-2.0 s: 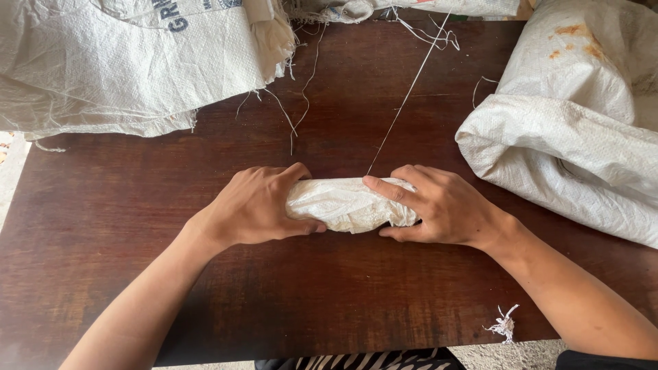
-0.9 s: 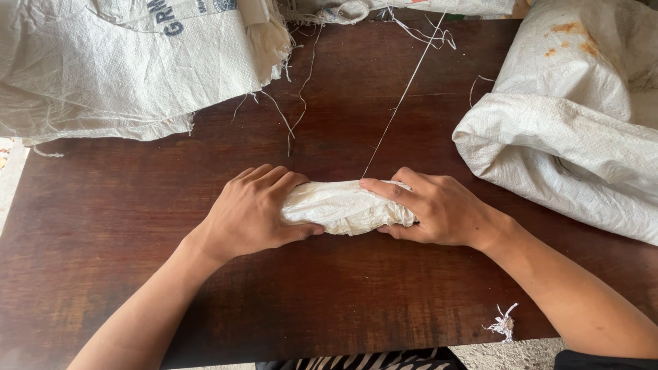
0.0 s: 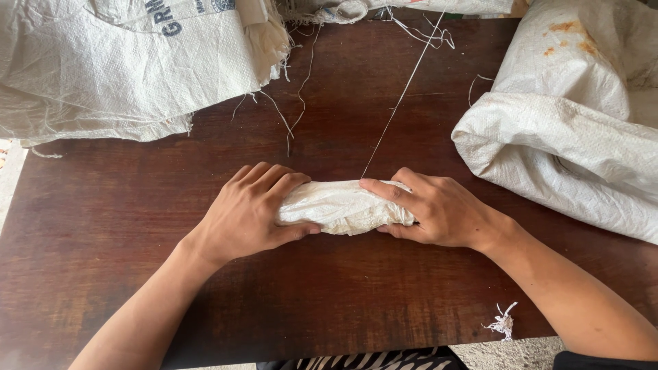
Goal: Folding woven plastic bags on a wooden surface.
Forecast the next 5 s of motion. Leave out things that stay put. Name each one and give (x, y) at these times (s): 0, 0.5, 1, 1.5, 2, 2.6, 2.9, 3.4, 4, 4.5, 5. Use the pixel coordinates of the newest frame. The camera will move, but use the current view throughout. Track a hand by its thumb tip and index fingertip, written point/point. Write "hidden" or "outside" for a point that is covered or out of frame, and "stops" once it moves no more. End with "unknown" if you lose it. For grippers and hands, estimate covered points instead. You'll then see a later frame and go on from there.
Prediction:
rolled white woven bag: (343, 207) (343, 203) (343, 203) (342, 198) (432, 209) (618, 275) (650, 207) hidden hidden hidden hidden
large white sack with orange stains: (577, 116) (577, 116) (577, 116) (577, 116) (577, 116) (639, 117) outside outside (531, 128) stops
left hand: (318, 231)/(302, 180) (311, 224)/(299, 175) (313, 222)/(301, 174) (299, 207)/(290, 166) (363, 163)/(364, 119) (564, 159)/(608, 116) outside (657, 156)/outside (458, 295)/(471, 230) (505, 354)/(554, 333) (318, 150)/(317, 126)
right hand: (384, 234)/(364, 182) (384, 235)/(369, 180) (385, 235)/(369, 180) (389, 231)/(377, 173) (486, 248)/(478, 183) outside outside (493, 39)/(515, 22) (569, 179)/(589, 152) (526, 255)/(513, 195) (389, 243)/(369, 209)

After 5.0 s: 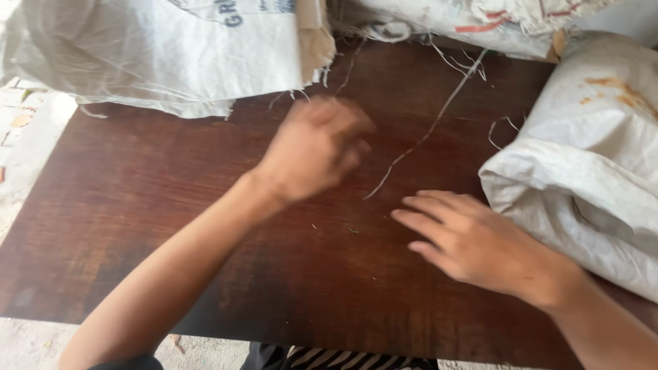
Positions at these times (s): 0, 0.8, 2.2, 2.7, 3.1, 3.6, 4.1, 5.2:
white woven bag with blue print: (175, 46) (187, 49) (359, 143) (354, 147) (357, 147) (360, 151) (363, 154) (355, 141)
left hand: (362, 147)/(366, 124) (275, 88)/(310, 21) (261, 155)/(269, 148) (279, 151)/(262, 110) (284, 149)/(267, 105) (285, 145)/(266, 111) (287, 149)/(270, 127) (248, 111)/(265, 93)
right hand: (415, 249)/(400, 213) (410, 204)/(403, 164) (475, 175)/(504, 136) (465, 189)/(459, 164) (459, 182)/(470, 173) (461, 186)/(468, 178) (459, 188)/(463, 176) (460, 194)/(469, 190)

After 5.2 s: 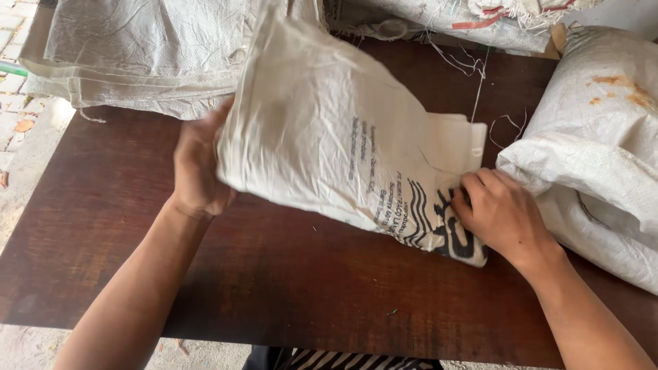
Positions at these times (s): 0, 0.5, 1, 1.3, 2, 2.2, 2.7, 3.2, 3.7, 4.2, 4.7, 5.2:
white woven bag with blue print: (344, 144) (361, 149) (405, 122) (406, 113) (410, 121) (408, 121) (407, 132) (393, 152) (391, 149) (390, 148) (390, 148) (400, 122)
left hand: (231, 117)/(251, 98) (312, 98)/(286, 58) unknown
right hand: (457, 194)/(467, 188) (413, 254)/(416, 248) (393, 258)/(376, 228) (403, 231)/(395, 200) (454, 214)/(438, 204) (465, 216)/(443, 196) (456, 256)/(452, 226) (446, 281)/(435, 235) (435, 271)/(430, 258) (450, 263)/(437, 252) (437, 263)/(436, 253) (451, 216)/(456, 207)

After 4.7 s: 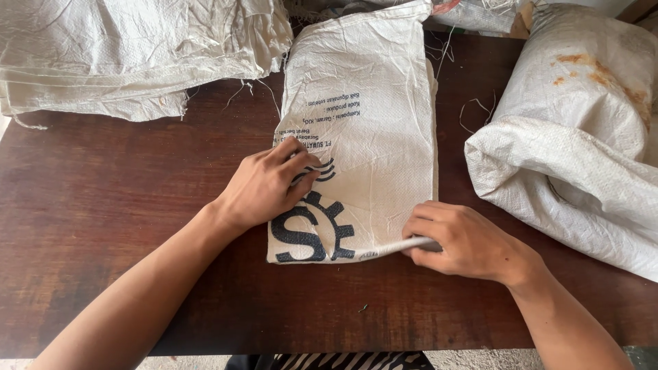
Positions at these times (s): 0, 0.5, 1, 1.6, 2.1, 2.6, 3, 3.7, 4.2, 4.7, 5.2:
white woven bag with blue print: (360, 139) (368, 112) stops
left hand: (316, 175)/(313, 163) (306, 212)/(319, 162) (307, 220)/(341, 188) (298, 220)/(334, 176) (296, 212)/(331, 177) (303, 211)/(329, 170) (311, 220)/(329, 175) (313, 210)/(319, 198) (308, 212)/(310, 201) (297, 204)/(306, 199) (297, 205)/(300, 199)
right hand: (412, 253)/(411, 243) (424, 205)/(428, 196) (408, 228)/(412, 192) (415, 216)/(411, 204) (406, 228)/(416, 208) (407, 224)/(416, 213) (417, 219)/(418, 215) (422, 223)/(425, 217) (423, 223)/(421, 212) stops

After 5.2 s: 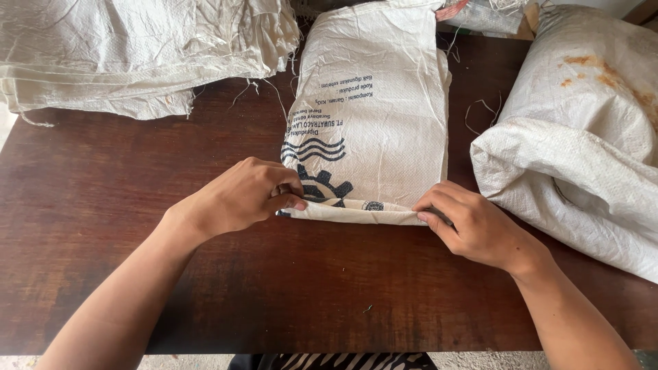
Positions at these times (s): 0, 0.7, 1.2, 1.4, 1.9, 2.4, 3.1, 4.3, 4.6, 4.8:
left hand: (298, 203)/(300, 197) (300, 199)/(297, 193) (302, 210)/(295, 203) (298, 224)/(300, 207) (295, 206)/(290, 198) (282, 188)/(287, 183) (289, 181)/(284, 181) (296, 206)/(283, 190) stops
right hand: (420, 221)/(420, 213) (420, 222)/(415, 213) (409, 243)/(411, 217) (411, 237)/(410, 216) (415, 219)/(415, 203) (415, 213)/(415, 204) (421, 206)/(412, 197) (407, 213)/(408, 197) (403, 222)/(406, 195) (403, 217)/(408, 195)

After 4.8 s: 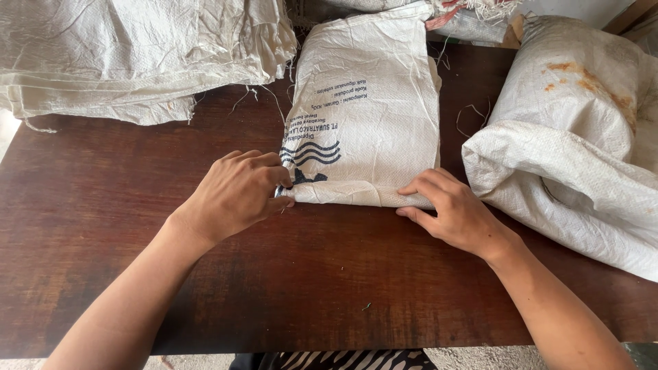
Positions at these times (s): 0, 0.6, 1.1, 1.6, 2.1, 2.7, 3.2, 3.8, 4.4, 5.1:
left hand: (294, 203)/(283, 187) (310, 206)/(293, 180) (332, 208)/(326, 180) (339, 207)/(326, 187) (342, 207)/(331, 190) (334, 186)/(326, 183) (333, 186)/(327, 177) (331, 210)/(326, 185) (330, 191)/(323, 173) (328, 177)/(317, 164)
right hand: (399, 218)/(402, 196) (398, 216)/(405, 200) (392, 213)/(401, 199) (384, 217)/(392, 194) (383, 214)/(394, 198) (390, 200)/(391, 190) (390, 197)/(390, 192) (385, 217)/(386, 194) (389, 201)/(391, 187) (386, 199)/(389, 181)

